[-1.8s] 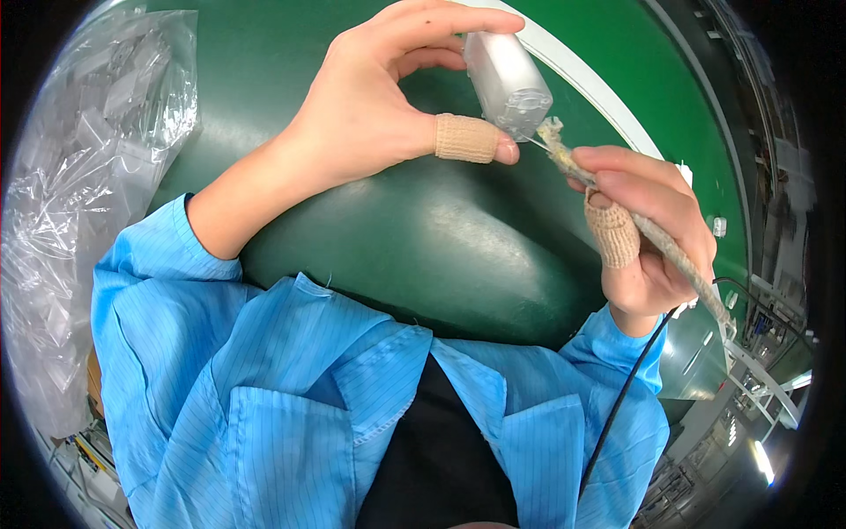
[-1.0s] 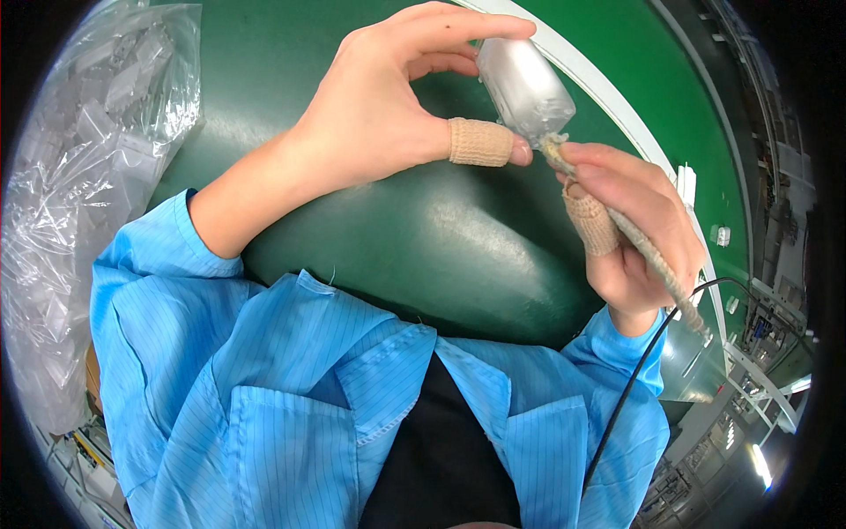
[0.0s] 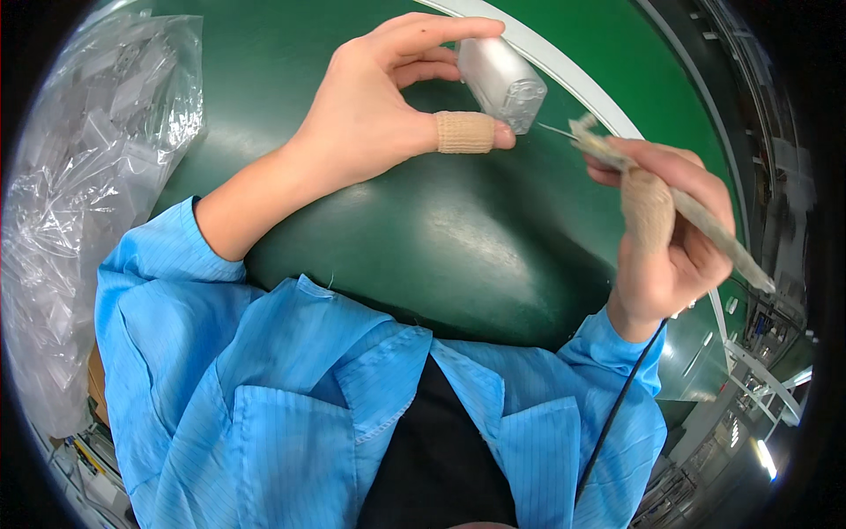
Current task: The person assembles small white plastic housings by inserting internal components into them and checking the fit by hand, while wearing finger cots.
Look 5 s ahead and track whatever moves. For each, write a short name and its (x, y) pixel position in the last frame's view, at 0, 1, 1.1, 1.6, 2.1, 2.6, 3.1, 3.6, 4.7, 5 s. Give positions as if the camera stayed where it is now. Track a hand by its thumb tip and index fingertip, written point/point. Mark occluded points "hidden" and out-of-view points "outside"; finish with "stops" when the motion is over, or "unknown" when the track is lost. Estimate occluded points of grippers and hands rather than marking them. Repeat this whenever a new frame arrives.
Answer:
white module in clear housing: (501, 82) (504, 90) (505, 90) (504, 81) (488, 63) (507, 127) (486, 110) (494, 119) (491, 122) (497, 103)
tape-wrapped needle tool: (674, 201) (642, 172) (640, 171) (641, 187) (589, 185) (520, 236) stops
right hand: (613, 175)/(620, 150) (602, 167)/(599, 132) (599, 168)/(597, 133) (599, 174)/(606, 134) (573, 209)/(573, 203) (563, 138)/(536, 64) (541, 123)/(543, 62) (533, 150)/(532, 98) (558, 142)/(550, 82) (599, 80)/(497, 71)

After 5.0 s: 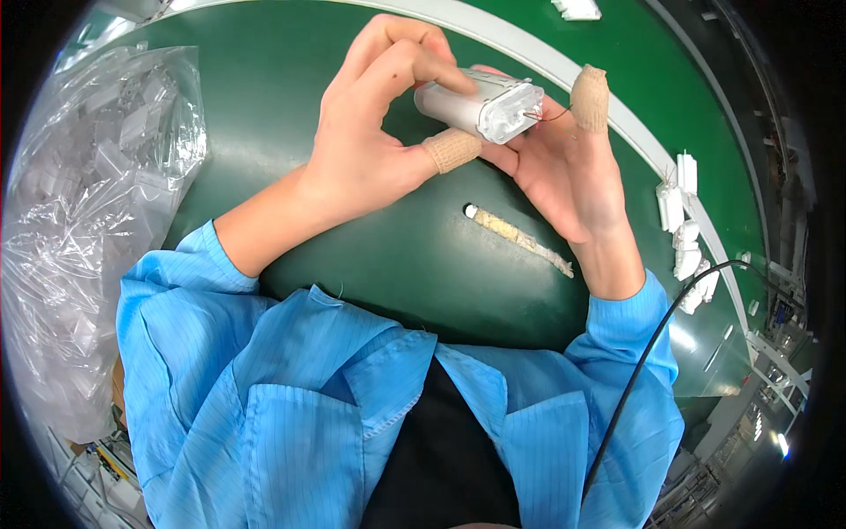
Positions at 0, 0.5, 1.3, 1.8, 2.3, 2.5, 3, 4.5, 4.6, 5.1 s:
white module in clear housing: (480, 106) (502, 134) (501, 159) (511, 152) (517, 161) (517, 169) (523, 135) (501, 175) (501, 174) (477, 128)
left hand: (462, 135)/(460, 89) (464, 191)/(494, 114) (478, 238)/(510, 104) (483, 220)/(527, 87) (491, 206)/(536, 114) (490, 209)/(540, 138) (495, 204)/(510, 47) (467, 223)/(509, 98) (468, 222)/(508, 96) (472, 193)/(493, 85)
right hand: (581, 71)/(480, 73) (477, 202)/(513, 64) (479, 234)/(523, 94) (518, 232)/(551, 75) (515, 259)/(553, 81) (512, 261)/(555, 92) (527, 226)/(554, 71) (478, 249)/(540, 107) (478, 249)/(540, 106) (496, 181)/(520, 89)

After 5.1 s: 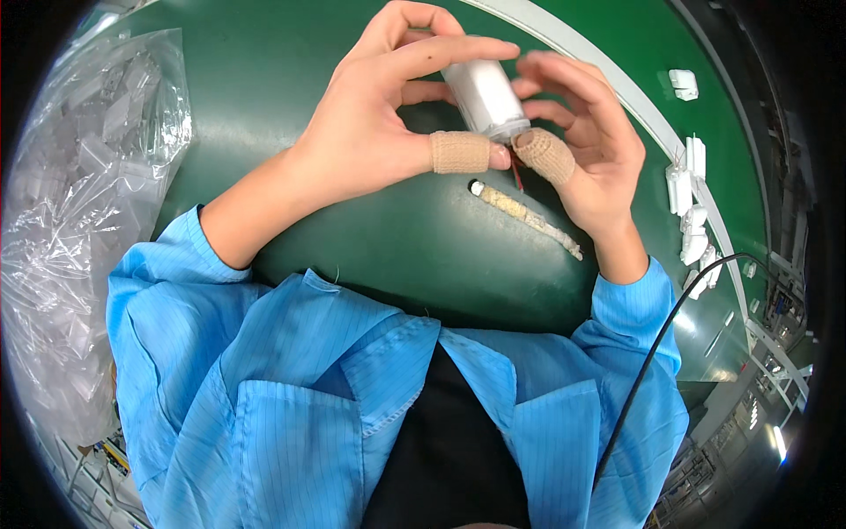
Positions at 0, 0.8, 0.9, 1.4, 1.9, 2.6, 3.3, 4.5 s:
white module in clear housing: (486, 99) (483, 114) (484, 120) (480, 108) (474, 113) (483, 138) (486, 117) (511, 120)
left hand: (482, 169)/(504, 53) (484, 147)/(504, 86) (492, 151)/(508, 94) (494, 132)/(522, 88) (480, 140)/(493, 96) (478, 152)/(497, 119) (480, 147)/(513, 130) (482, 183)/(531, 71)
right hand: (507, 156)/(533, 59) (529, 141)/(528, 98) (530, 140)/(529, 101) (523, 132)/(519, 102) (516, 141)/(514, 94) (504, 163)/(507, 123) (529, 146)/(508, 72) (504, 198)/(535, 58)

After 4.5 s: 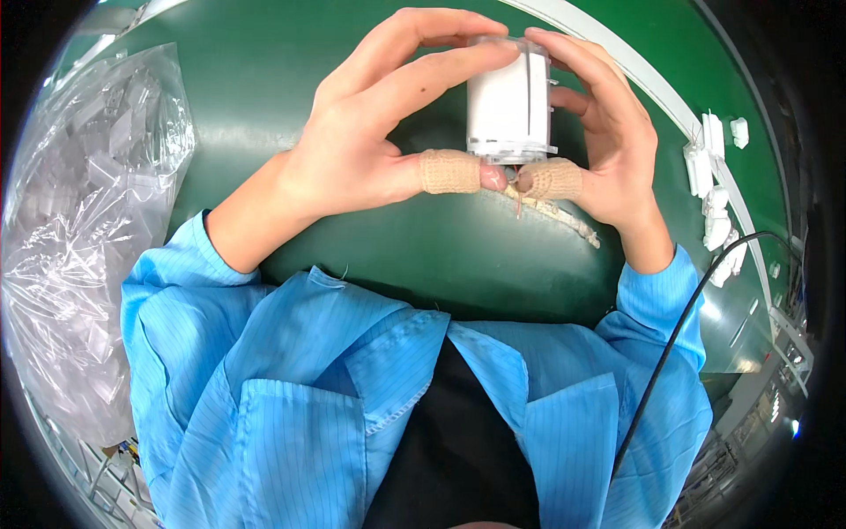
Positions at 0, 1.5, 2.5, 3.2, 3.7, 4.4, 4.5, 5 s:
white module in clear housing: (509, 102) (495, 117) (477, 62) (503, 105) (509, 123) (484, 90) (481, 97) (494, 95)
left hand: (482, 171)/(518, 46) (480, 157)/(499, 50) (487, 106)/outside (484, 163)/(507, 46) (481, 177)/(493, 56) (476, 149)/(485, 39) (468, 150)/(486, 42) (474, 146)/(501, 21)
right hand: (510, 186)/(531, 36) (487, 181)/(504, 55) (517, 155)/(526, 26) (508, 184)/(522, 46) (517, 190)/(530, 55) (498, 154)/(504, 41) (496, 153)/(499, 46) (493, 159)/(512, 40)

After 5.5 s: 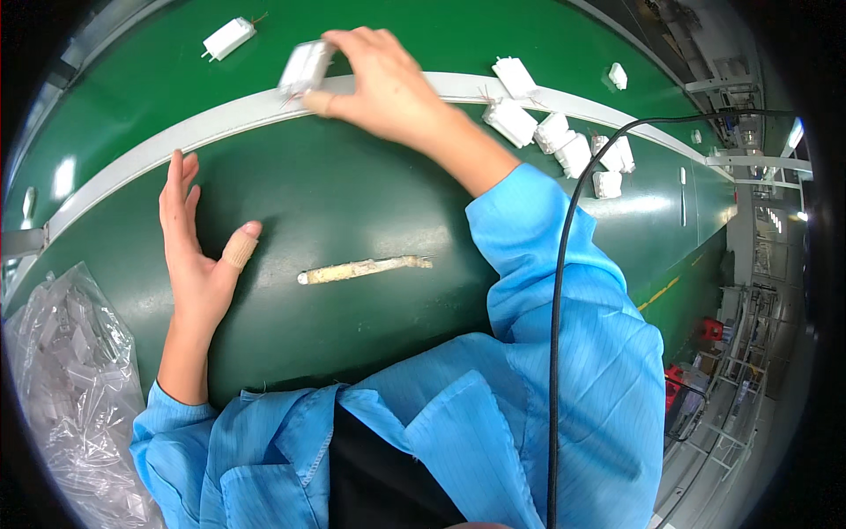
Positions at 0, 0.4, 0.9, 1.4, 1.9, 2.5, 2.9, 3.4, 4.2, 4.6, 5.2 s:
white module in clear housing: (305, 69) (560, 109) stops
white wired component: (229, 38) (229, 38) (310, 20) (552, 141) hidden hidden hidden hidden hidden hidden hidden
white wired component: (617, 77) (617, 77) (620, 72) (571, 95) (621, 120) hidden hidden hidden hidden hidden hidden
clear plastic housing: hidden hidden hidden hidden hidden (75, 281) (145, 217) (145, 227) (144, 249) (207, 188) (231, 208)
white wired component: (28, 202) (28, 202) (28, 202) (28, 202) (28, 202) (28, 202) (28, 202) (46, 171) (205, 301) (240, 165) (203, 272)
left hand: (259, 226)/(175, 150) (256, 227)/(243, 172) (297, 46)/(297, 11) (546, 163)/(556, 110) (209, 315)/(191, 283) (91, 294)/(70, 268) (158, 230)/(136, 201) (156, 235)/(151, 212) (153, 268)/(141, 218) (186, 197)/(211, 148) (243, 225)/(228, 181)
right hand: (311, 103)/(329, 37) (597, 48)/(597, 49) (611, 72)/(621, 64) (572, 106)/(565, 73) (614, 127)/(621, 105) (337, 230)/(323, 214) (132, 134)/(144, 121) (49, 162)/(50, 124) (251, 234)/(216, 177) (231, 157)/(224, 144) (286, 179)/(267, 132)

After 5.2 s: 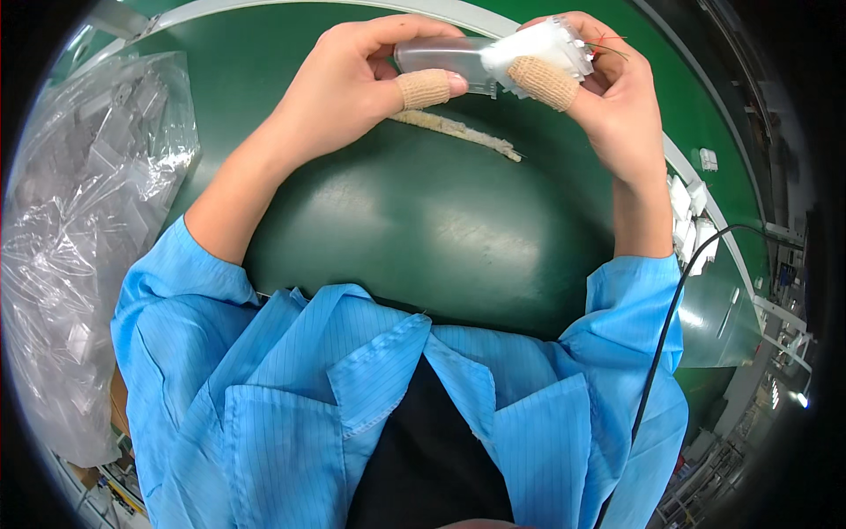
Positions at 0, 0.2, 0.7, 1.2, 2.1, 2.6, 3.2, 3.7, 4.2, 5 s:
tape-wrapped needle tool: (457, 131) (457, 131) (457, 131) (457, 131) (457, 131) (457, 131) (457, 131) (457, 131) (498, 117) (597, 85)
clear plastic housing: (447, 66) (441, 70) (453, 72) (462, 91) (481, 78) (471, 89) (474, 87) (464, 63) (446, 47) (440, 41)
white wired component: (535, 56) (520, 59) (501, 50) (471, 69) (436, 56) (443, 77) (449, 80) (441, 56) (435, 36) (403, 38)
left hand: (455, 86)/(456, 44) (450, 95)/(460, 58) (465, 90)/(476, 61) (456, 135)/(482, 8) (485, 146)/(463, 8) (475, 135)/(466, 26) (466, 142)/(472, 30) (462, 123)/(467, 17) (452, 134)/outside (465, 128)/outside
right hand: (525, 78)/(525, 34) (520, 69)/(523, 33) (531, 60)/(525, 30) (530, 57)/(495, 74) (470, 122)/(477, 58) (460, 126)/(462, 46) (465, 127)/(466, 50) (493, 110)/(509, 42) (531, 146)/(523, 126) (553, 97)/(562, 64)

